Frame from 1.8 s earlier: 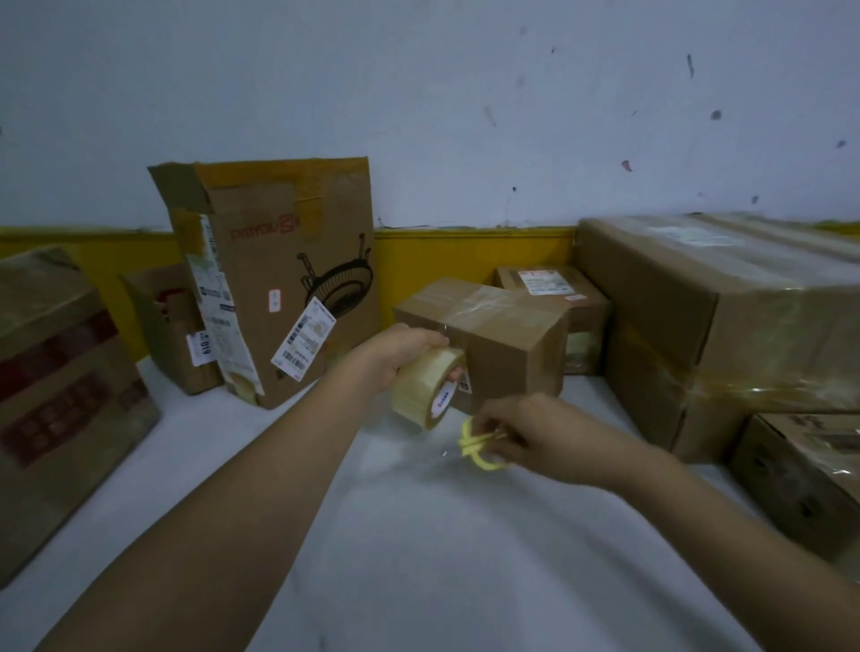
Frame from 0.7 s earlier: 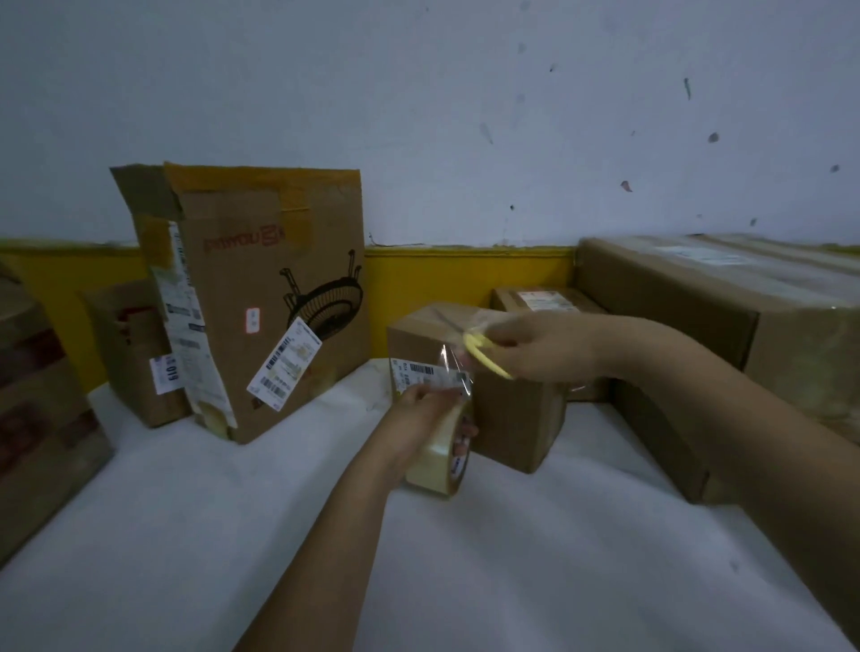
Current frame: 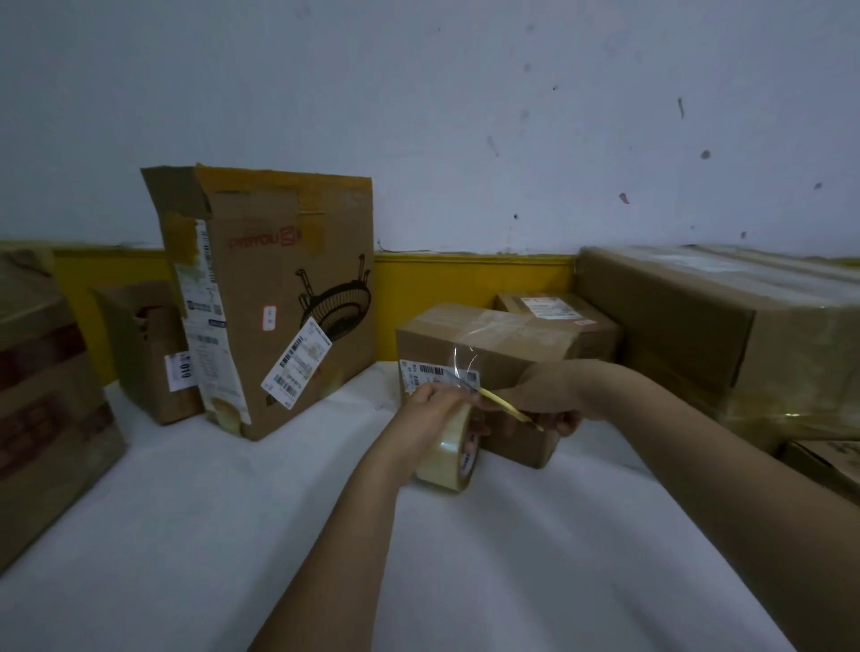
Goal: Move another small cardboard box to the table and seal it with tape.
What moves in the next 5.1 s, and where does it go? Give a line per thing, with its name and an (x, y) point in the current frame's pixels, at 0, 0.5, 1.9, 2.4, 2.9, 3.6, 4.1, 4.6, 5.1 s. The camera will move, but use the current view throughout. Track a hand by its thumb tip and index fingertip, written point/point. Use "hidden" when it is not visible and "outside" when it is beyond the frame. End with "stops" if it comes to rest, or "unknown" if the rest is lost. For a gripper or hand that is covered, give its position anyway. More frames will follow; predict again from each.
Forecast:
roll of clear packing tape: (450, 450) (435, 460) outside outside hidden hidden hidden hidden hidden
yellow-handled scissors: (489, 397) (507, 404) (456, 473) stops
small cardboard box with white label: (490, 370) (490, 370) (490, 370) (490, 370) (490, 370) (498, 379) (484, 377) (459, 338) (546, 396)
left hand: (474, 394)/(465, 393) (451, 399)/(452, 403) outside outside (320, 448)/(331, 419) (469, 355)/(475, 335) (442, 365)/(404, 353) (390, 302)/(387, 291) (488, 311)/(468, 329)
right hand: (475, 395)/(511, 432) (497, 413)/(507, 433) outside outside/(161, 572) (435, 368)/(431, 361) (548, 344)/(531, 341) (514, 380)/(561, 322) (534, 312)/(559, 302) (642, 355)/(657, 350)

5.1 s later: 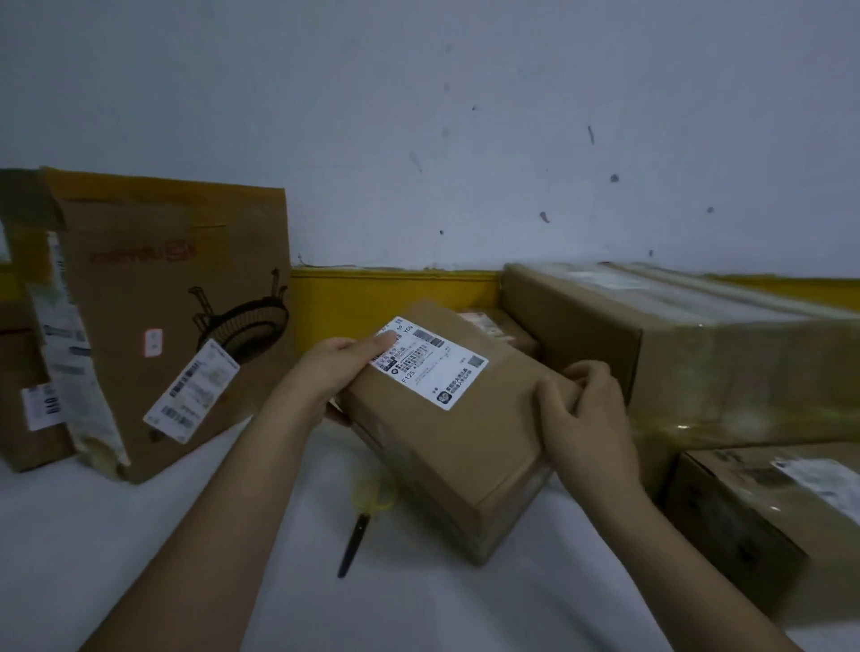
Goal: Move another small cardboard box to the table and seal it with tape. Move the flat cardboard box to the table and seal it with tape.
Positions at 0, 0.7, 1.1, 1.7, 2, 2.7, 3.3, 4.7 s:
small cardboard box with white label: (450, 423) (540, 467) (509, 470) stops
flat cardboard box with grill drawing: (159, 323) (159, 323) (159, 323) (171, 334) (181, 328) (232, 343) (228, 370) (200, 439)
left hand: (397, 333)/(382, 352) (503, 400)/(481, 403) (345, 350)/(337, 319) (73, 229)/(16, 141) (104, 239)/(85, 208) (58, 340)/(71, 311) (64, 423)/(97, 366) (288, 435)/(295, 424)
right hand: (546, 377)/(561, 370) (532, 474)/(540, 395) (439, 378)/(469, 324) (140, 215)/(91, 123) (125, 240)/(128, 221) (284, 310)/(296, 308) (369, 329)/(364, 314) (291, 427)/(317, 431)

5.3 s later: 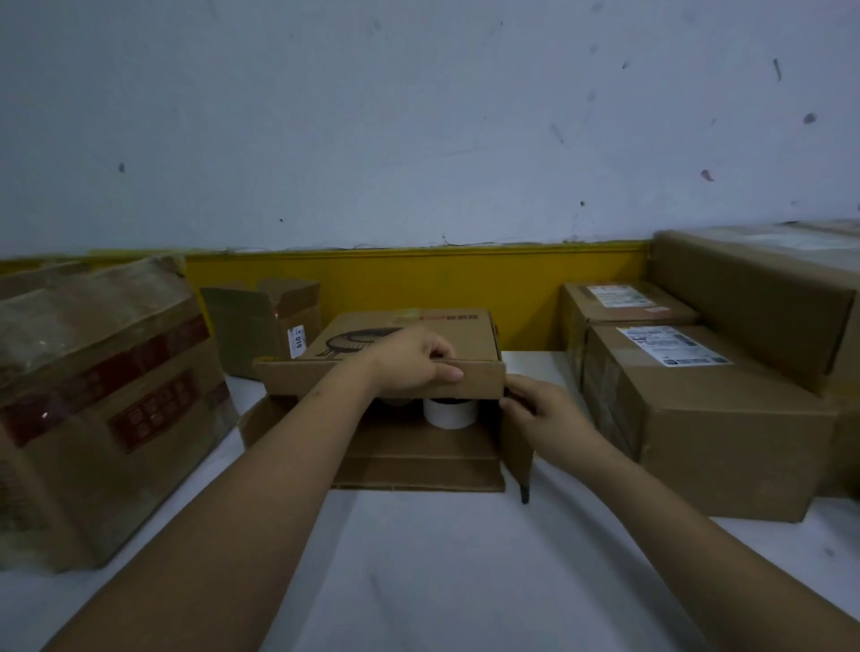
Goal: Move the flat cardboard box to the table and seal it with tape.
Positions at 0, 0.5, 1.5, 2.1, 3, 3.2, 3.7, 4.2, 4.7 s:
roll of clear packing tape: hidden outside outside (456, 510) (460, 497) (441, 510) (445, 477) (454, 456) (454, 422)
flat cardboard box with grill drawing: (390, 390) (383, 386) (383, 386) (383, 386) (383, 386) (383, 386) (383, 386) (382, 379) (385, 372)
left hand: (464, 370)/(456, 378) (185, 515)/(197, 506) (193, 602)/(200, 637) (454, 430)/(472, 448) (464, 429)/(480, 429) (451, 430)/(467, 431) (450, 413)/(462, 423) (461, 417)/(461, 405) (464, 375)/(461, 404)
right hand: (500, 401)/(478, 377) (251, 519)/(248, 521) (184, 569)/(193, 568) (445, 363)/(443, 364) (459, 366)/(455, 370) (446, 364)/(441, 368) (441, 376)/(431, 345) (441, 395)/(436, 391) (445, 341)/(452, 355)

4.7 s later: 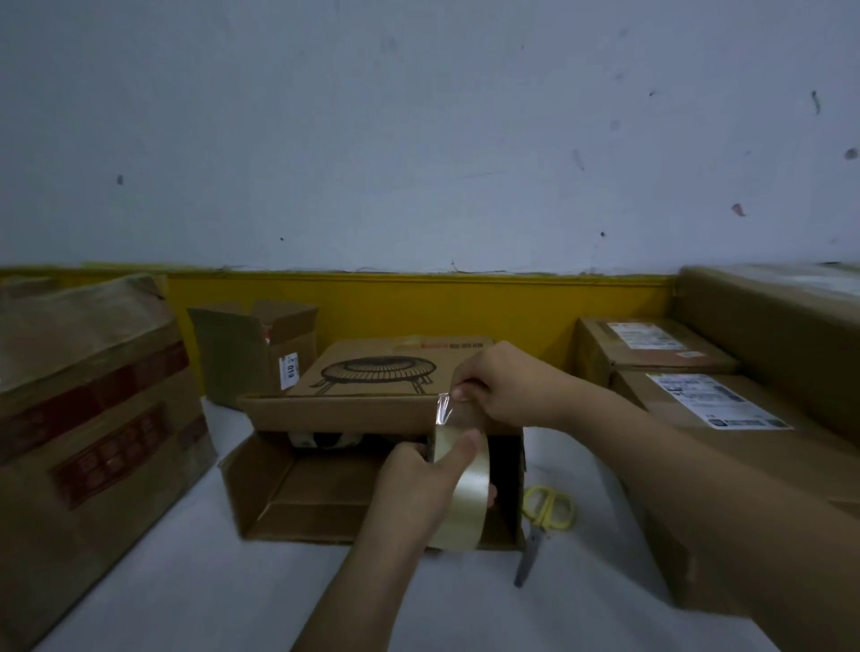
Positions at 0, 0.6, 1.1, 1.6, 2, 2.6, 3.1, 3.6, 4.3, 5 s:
roll of clear packing tape: (462, 489) (459, 480) (463, 475) (451, 467) (443, 472) (446, 475) (447, 482) (452, 520) (453, 531) (452, 538)
yellow-handled scissors: (540, 527) (540, 527) (540, 527) (540, 527) (536, 529) (562, 532) (428, 419) (450, 371) (547, 457) (531, 466)
flat cardboard box with grill drawing: (383, 419) (382, 414) (382, 414) (383, 411) (380, 415) (380, 415) (380, 415) (391, 401) (396, 414) (396, 414)
left hand: (475, 432)/(470, 463) (463, 407)/(451, 429) (476, 418)/(468, 424) (468, 414)/(463, 416) (451, 417)/(454, 424) (451, 420)/(446, 424) (452, 425)/(461, 430) (468, 442)/(469, 434) (472, 456)/(477, 459) (475, 465)/(479, 471)
right hand: (453, 386)/(460, 402) (436, 398)/(457, 414) (442, 380)/(467, 398) (434, 374)/(452, 388) (550, 494)/(538, 490) (600, 524)/(596, 511) (454, 409)/(440, 390) (469, 373)/(460, 359) (520, 452)/(571, 515) unknown

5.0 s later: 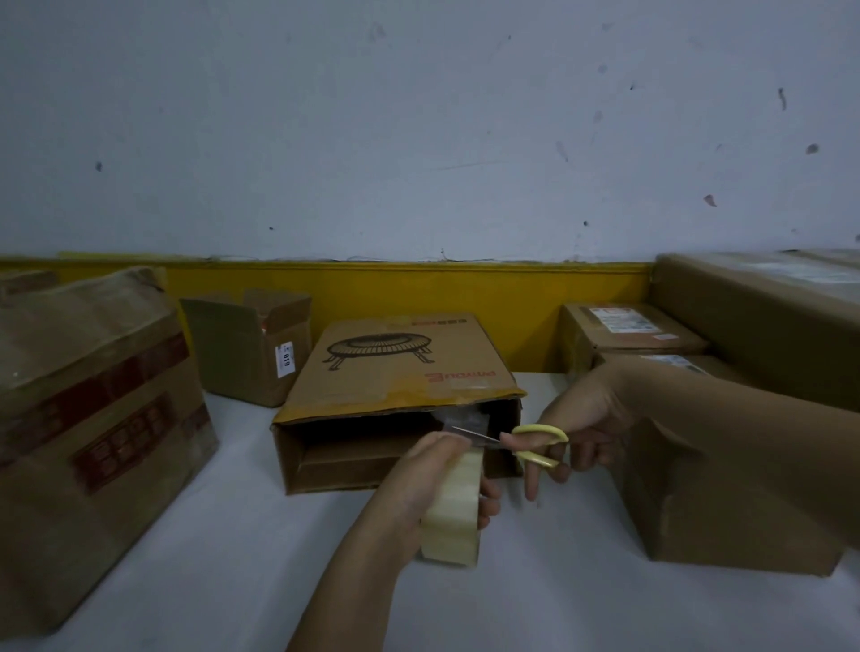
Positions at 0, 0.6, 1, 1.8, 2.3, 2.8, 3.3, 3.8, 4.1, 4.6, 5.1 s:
roll of clear packing tape: (453, 508) (447, 521) (447, 529) (440, 535) (438, 527) (434, 523) (340, 558) outside outside outside outside
yellow-handled scissors: (524, 441) (513, 448) (528, 468) (523, 506) (509, 511) stops
left hand: (472, 442)/(475, 448) (462, 452)/(475, 476) (477, 464)/(480, 468) (459, 467)/(466, 466) (448, 456)/(456, 456) (439, 452)/(451, 454) (359, 464)/(373, 457) outside/(57, 608) outside outside (228, 556)/(187, 549)

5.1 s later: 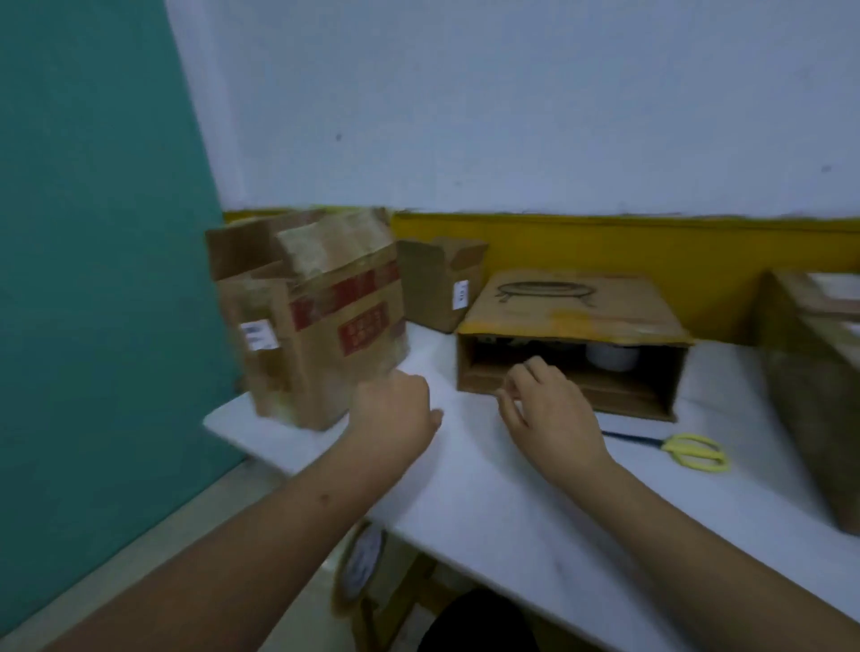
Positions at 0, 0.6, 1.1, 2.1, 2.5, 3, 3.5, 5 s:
left hand: (441, 402)/(414, 393) (648, 320)/(619, 324) (640, 333)/(630, 320) (608, 340)/(616, 307) (453, 353)/(464, 365) (466, 325)/(434, 305) (501, 338)/(489, 308) (513, 350)/(490, 310)
right hand: (500, 387)/(509, 392) (676, 363)/(694, 340) (712, 373)/(700, 378) (660, 353)/(701, 287) (653, 333)/(652, 331) (659, 334)/(651, 318) (636, 355)/(646, 318) (635, 370)/(652, 323)

